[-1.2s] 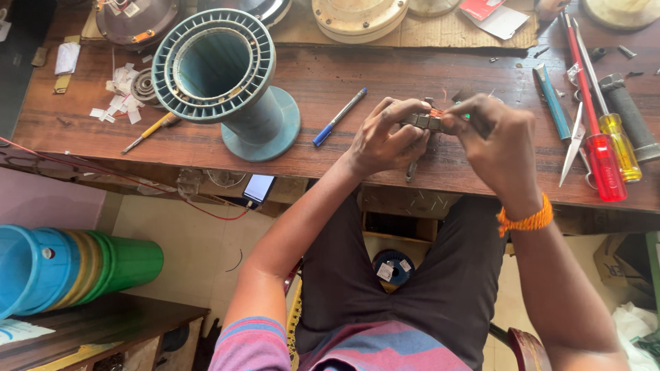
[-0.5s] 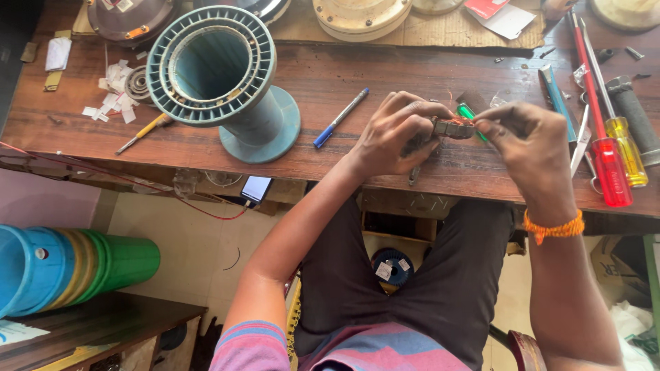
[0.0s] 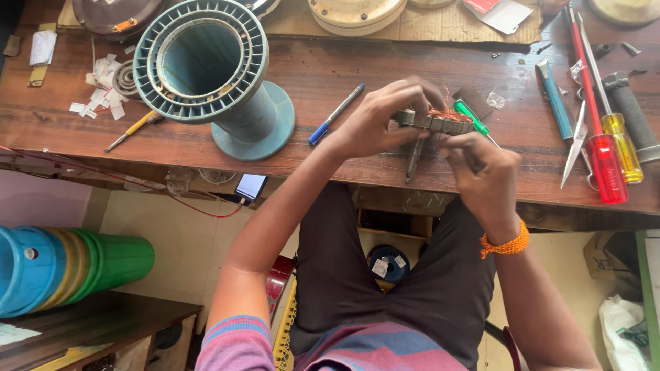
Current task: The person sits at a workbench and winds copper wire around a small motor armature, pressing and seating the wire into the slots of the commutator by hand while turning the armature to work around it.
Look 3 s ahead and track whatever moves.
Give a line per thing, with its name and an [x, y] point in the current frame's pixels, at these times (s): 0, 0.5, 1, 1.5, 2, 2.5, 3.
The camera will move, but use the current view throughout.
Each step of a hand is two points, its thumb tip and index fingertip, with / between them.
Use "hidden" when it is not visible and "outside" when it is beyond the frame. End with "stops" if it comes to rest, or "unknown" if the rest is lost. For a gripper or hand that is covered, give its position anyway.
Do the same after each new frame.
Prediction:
left hand: [427, 134]/[414, 121] [427, 147]/[437, 145] [421, 145]/[411, 140] [420, 143]/[415, 138] [429, 144]/[413, 137] [424, 134]/[409, 126] [430, 137]/[438, 122]
right hand: [448, 147]/[445, 140] [434, 166]/[436, 162] [449, 140]/[453, 135] [439, 104]/[438, 103] [447, 92]/[446, 91] [463, 142]/[461, 135] [438, 150]/[436, 142]

